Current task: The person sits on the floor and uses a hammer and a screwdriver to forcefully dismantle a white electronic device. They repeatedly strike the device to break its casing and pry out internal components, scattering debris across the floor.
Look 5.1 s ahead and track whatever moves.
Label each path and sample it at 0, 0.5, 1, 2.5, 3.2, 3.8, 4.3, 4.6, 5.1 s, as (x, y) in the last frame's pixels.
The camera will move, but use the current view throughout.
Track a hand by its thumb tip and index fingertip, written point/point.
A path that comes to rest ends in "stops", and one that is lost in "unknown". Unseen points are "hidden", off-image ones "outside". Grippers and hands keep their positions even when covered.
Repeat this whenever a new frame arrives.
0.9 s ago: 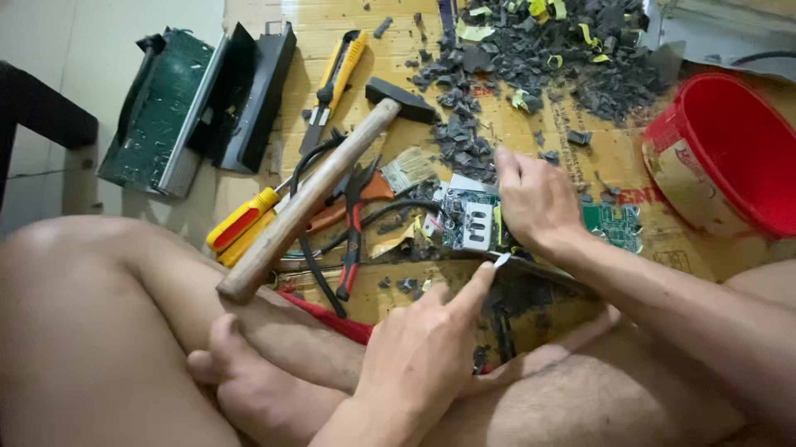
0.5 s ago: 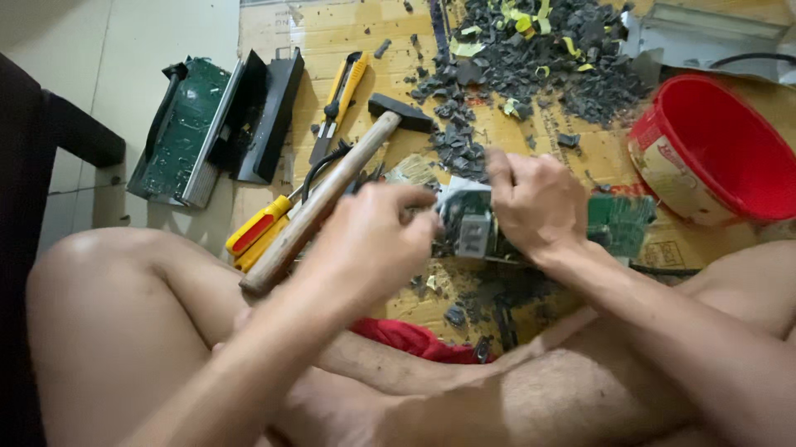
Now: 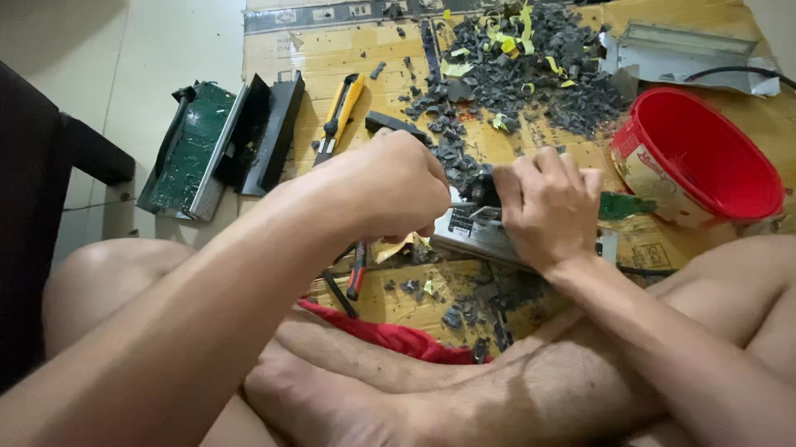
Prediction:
green circuit board with components: (547, 202) (542, 210) (542, 213) (539, 209) (543, 207) (536, 214) (553, 215) (547, 208) (543, 206)
metal-shaft screwdriver: (458, 206) (464, 202) (466, 218) (477, 146) (488, 137) (489, 167) (470, 184) (479, 175) (469, 182)
left hand: (424, 202)/(445, 202) (444, 201)/(432, 206) (460, 193)/(453, 212) (482, 80)/(495, 114) (529, 82)/(524, 95) (512, 84)/(518, 92) (478, 100)/(472, 90) (491, 93)/(497, 94) (455, 114)/(472, 119)
right hand: (490, 167)/(513, 187) (522, 232)/(526, 192) (518, 230)/(504, 182) (484, 231)/(520, 191) (487, 231)/(526, 192) (487, 238)/(529, 203) (523, 189)/(525, 193) (516, 154)/(522, 187) (509, 152)/(513, 182)

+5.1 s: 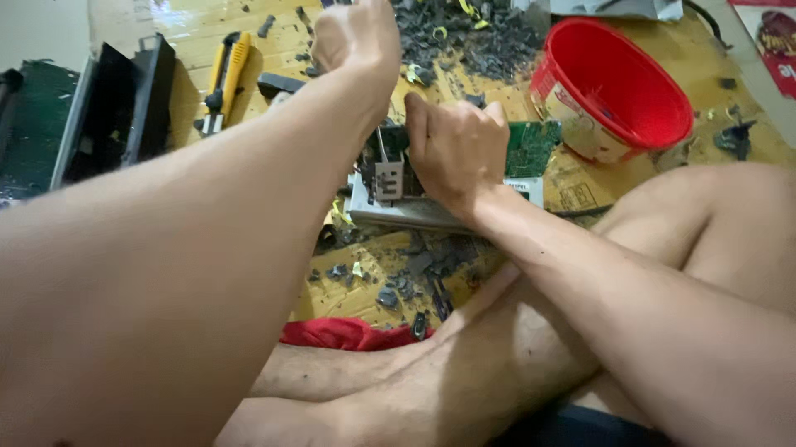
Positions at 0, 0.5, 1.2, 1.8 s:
green circuit board with components: (458, 156) (462, 151) (457, 152) (469, 205)
metal-shaft screwdriver: (381, 140) (384, 138) (380, 176) hidden
left hand: (351, 62)/(370, 65) outside/(381, 27) (360, 14)/(350, 75) (373, 297)/(355, 352)
right hand: (410, 98)/(424, 134) (423, 88)/(435, 135) (385, 149)/(413, 149) (435, 244)/(453, 196)

